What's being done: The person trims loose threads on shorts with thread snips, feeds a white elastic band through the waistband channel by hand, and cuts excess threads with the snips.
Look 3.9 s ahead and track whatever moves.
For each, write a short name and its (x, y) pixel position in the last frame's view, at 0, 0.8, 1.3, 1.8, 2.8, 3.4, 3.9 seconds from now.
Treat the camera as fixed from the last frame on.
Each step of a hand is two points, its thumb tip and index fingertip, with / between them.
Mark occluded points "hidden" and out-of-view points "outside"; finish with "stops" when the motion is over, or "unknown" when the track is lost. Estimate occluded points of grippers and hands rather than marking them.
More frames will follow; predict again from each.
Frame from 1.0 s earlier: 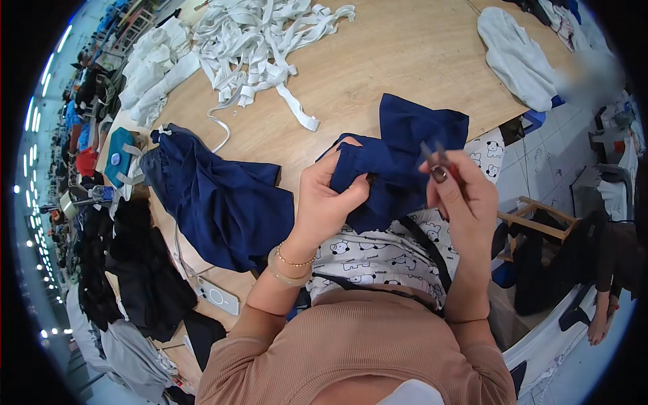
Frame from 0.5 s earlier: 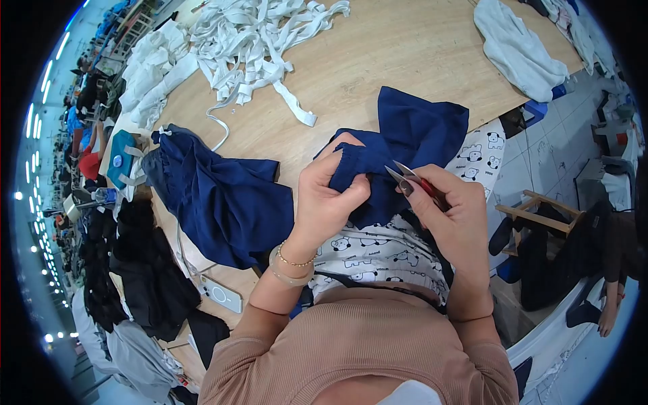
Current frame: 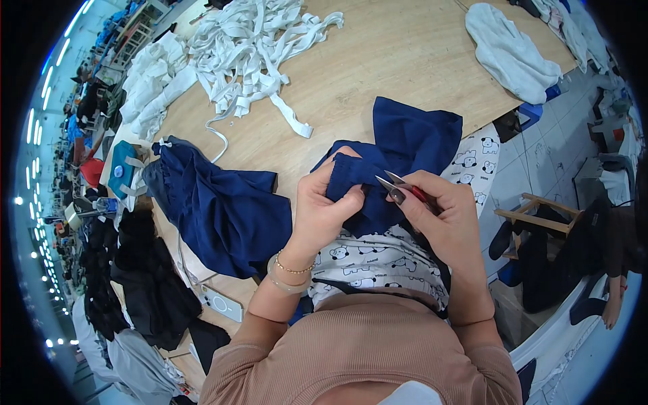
red-handled thread snips: (409, 191) (418, 187) (418, 186) (415, 185) (417, 186) (415, 185) (427, 183)
left hand: (359, 192)/(367, 185) (367, 188)/(374, 176) (364, 185)/(371, 178) (366, 182)/(375, 167) unknown
right hand: (400, 196)/(394, 195) (413, 194)/(411, 186) (413, 194)/(411, 186) (405, 192)/(404, 186) (409, 193)/(408, 185) (407, 191)/(404, 187) (420, 188)/(419, 182)

